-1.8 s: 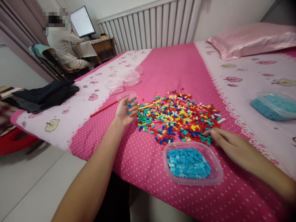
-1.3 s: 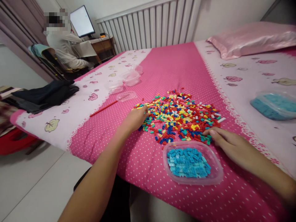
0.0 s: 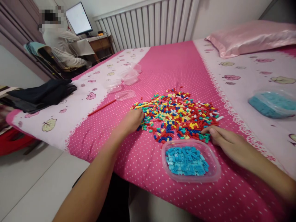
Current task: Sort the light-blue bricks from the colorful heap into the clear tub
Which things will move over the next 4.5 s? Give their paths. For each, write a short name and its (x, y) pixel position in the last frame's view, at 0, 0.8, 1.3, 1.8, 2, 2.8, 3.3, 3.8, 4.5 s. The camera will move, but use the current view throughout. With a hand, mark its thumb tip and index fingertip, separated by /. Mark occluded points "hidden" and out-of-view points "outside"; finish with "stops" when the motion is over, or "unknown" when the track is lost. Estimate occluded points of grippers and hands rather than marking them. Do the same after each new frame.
handful of light-blue bricks: hidden hidden hidden hidden hidden (128, 112) hidden hidden (118, 104)
handful of light-blue bricks: hidden hidden hidden hidden hidden (240, 130) (237, 132) (233, 131) (228, 130)
left hand: (144, 115)/(143, 118) (145, 122)/(145, 121) (144, 116)/(142, 117) (142, 112)/(141, 113) (141, 114)/(139, 113) (134, 106)/(130, 106) (124, 101)/(121, 103) unknown
right hand: (208, 130)/(203, 135) (212, 126)/(204, 131) (213, 125)/(203, 130) (213, 125)/(204, 131) (212, 125)/(204, 131) (236, 111)/(222, 119) (231, 114)/(217, 122) (227, 119)/(221, 125) (223, 126)/(225, 130)

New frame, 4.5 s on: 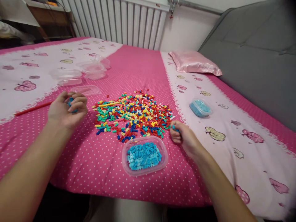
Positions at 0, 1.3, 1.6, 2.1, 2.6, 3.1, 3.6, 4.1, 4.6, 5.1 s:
handful of light-blue bricks: (72, 104) (101, 110) (100, 110) (101, 111) (102, 111) (102, 111) (103, 112) (108, 116) hidden hidden
handful of light-blue bricks: (175, 129) hidden hidden hidden hidden hidden (185, 124) hidden hidden hidden
left hand: (71, 92)/(68, 96) (98, 96)/(106, 105) (98, 96)/(105, 105) (99, 97)/(107, 105) (102, 98)/(108, 105) (103, 98)/(109, 105) (108, 103)/(109, 104) (117, 110)/(117, 108) (128, 117)/(126, 120) (129, 118)/(127, 121)
right hand: (172, 126)/(173, 129) (161, 133)/(158, 133) (169, 124)/(169, 124) (170, 124)/(167, 120) (161, 135)/(159, 133) (166, 126)/(165, 127) (185, 123)/(186, 122) (165, 118)/(163, 122) (154, 132)/(153, 129) (156, 134)/(154, 131)

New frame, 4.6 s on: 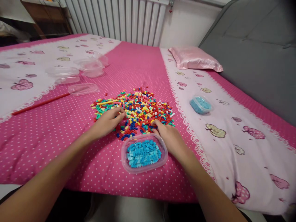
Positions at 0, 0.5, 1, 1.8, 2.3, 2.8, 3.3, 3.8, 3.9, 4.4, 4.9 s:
handful of light-blue bricks: hidden hidden hidden hidden hidden hidden hidden hidden hidden (135, 123) (116, 114)
handful of light-blue bricks: hidden hidden (185, 116) (173, 124) (175, 124) (178, 125) (175, 123) (173, 121) (172, 121) (180, 122) (177, 126)
left hand: (126, 115)/(125, 118) (127, 116)/(126, 119) (123, 113)/(122, 116) (124, 113)/(123, 116) (124, 113)/(123, 117) (125, 113)/(122, 117) (125, 112)/(125, 119) (143, 128)/(143, 127) (143, 131)/(145, 129) (144, 125)/(143, 126) (121, 107)/(121, 106)
right hand: (153, 130)/(152, 127) (156, 131)/(153, 129) (185, 116)/(184, 115) (168, 116)/(165, 116) (166, 112)/(159, 113) (170, 119)/(165, 115) (161, 127)/(160, 126) unknown

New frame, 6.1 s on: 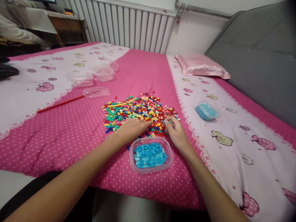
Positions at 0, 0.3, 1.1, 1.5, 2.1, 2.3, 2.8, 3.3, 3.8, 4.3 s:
handful of light-blue bricks: (180, 127) (179, 126) (182, 143) (177, 147) hidden hidden hidden hidden hidden hidden
left hand: (147, 130)/(149, 130) (149, 130)/(149, 129) (146, 141)/(143, 144) (145, 138)/(139, 145) (149, 162)/(138, 167) (148, 159)/(140, 163) (143, 160)/(138, 156) (146, 170)/(136, 167) (146, 162)/(142, 159) (147, 162)/(138, 165)
right hand: (164, 121)/(165, 123) (174, 118)/(175, 120) (166, 138)/(166, 145) (160, 144)/(159, 148) (161, 148)/(155, 150) (159, 150)/(158, 156) (162, 145)/(162, 150) (161, 147)/(166, 156) (160, 148)/(158, 153) (161, 147)/(161, 154)

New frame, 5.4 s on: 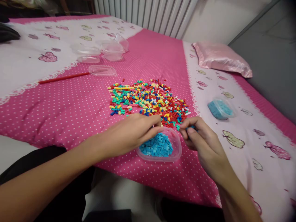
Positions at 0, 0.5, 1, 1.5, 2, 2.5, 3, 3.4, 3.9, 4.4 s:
handful of light-blue bricks: (191, 128) (185, 139) (187, 139) (188, 139) (187, 139) (184, 141) (185, 138) (186, 135) (187, 133) hidden
left hand: (163, 130)/(154, 136) (168, 128)/(154, 136) (174, 139)/(162, 130) (169, 132)/(161, 135) (151, 149)/(143, 149) (149, 156)/(138, 155) (152, 146)/(140, 146) (159, 155)/(148, 150) (163, 139)/(148, 140) (166, 135)/(148, 142)
right hand: (186, 129)/(180, 130) (172, 133)/(168, 135) (174, 133)/(166, 129) (171, 134)/(173, 139) (172, 133)/(173, 140) (169, 137)/(171, 138) (168, 136)/(160, 142) (191, 129)/(185, 127) (174, 129)/(172, 130) (169, 136)/(169, 144)

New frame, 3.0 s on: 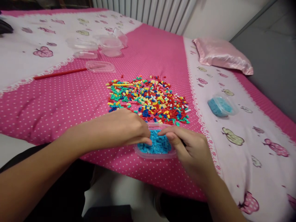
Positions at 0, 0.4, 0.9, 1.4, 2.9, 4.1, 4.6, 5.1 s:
handful of light-blue bricks: (184, 135) (185, 132) (186, 129) hidden hidden (211, 134) hidden hidden
left hand: (150, 144)/(138, 144) (158, 152)/(146, 148) (162, 136)/(146, 137) (165, 132)/(146, 139) (161, 128)/(160, 132) (172, 125)/(168, 129) (174, 126)/(171, 137) (173, 131)/(173, 137)
right hand: (167, 133)/(159, 139) (190, 126)/(184, 124) (173, 126)/(171, 127) (167, 133)/(168, 142) (167, 132)/(160, 127) (187, 125)/(185, 128) (173, 132)/(165, 129) (170, 136)/(167, 141)

